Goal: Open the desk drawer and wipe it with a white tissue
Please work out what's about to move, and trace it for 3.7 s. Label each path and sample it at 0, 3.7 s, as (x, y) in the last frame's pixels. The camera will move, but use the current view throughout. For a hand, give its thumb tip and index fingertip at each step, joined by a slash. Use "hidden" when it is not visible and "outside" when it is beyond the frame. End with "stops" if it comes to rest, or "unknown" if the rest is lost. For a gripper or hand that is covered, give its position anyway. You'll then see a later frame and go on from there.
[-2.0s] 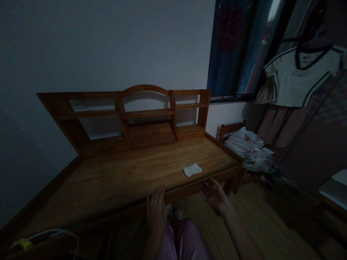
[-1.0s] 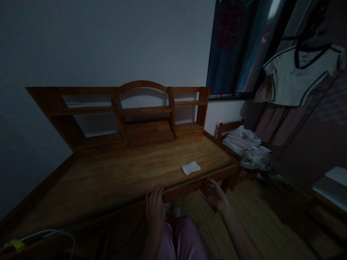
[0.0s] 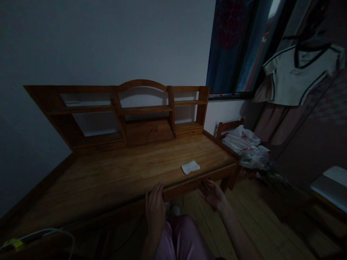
wooden desk drawer: (201, 182) (213, 203)
right hand: (206, 181)/(208, 181) (209, 201)/(212, 202)

